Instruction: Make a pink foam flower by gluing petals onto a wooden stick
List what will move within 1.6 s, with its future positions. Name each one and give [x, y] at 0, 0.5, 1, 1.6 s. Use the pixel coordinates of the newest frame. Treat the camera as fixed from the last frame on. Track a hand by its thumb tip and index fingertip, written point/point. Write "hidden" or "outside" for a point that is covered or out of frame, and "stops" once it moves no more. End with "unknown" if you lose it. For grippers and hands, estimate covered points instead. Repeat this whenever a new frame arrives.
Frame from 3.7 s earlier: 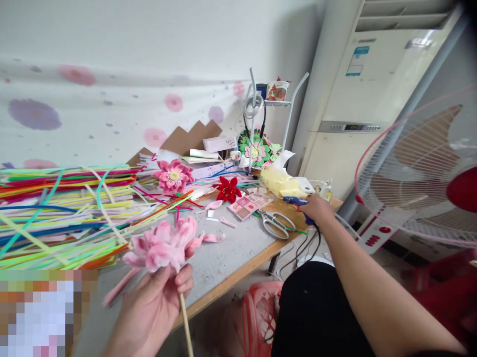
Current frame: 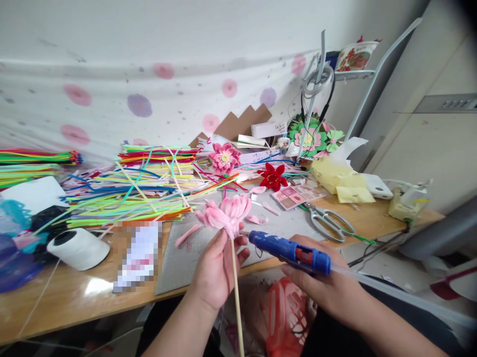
pink foam flower on wooden stick: [227, 215] [194, 214] [191, 216] [194, 222]
blue hot glue gun: [293, 254] [334, 218] [353, 202] [353, 211]
left hand: [227, 228]/[234, 225] [196, 223]/[203, 220] [193, 222]/[201, 221] [197, 232]/[202, 232]

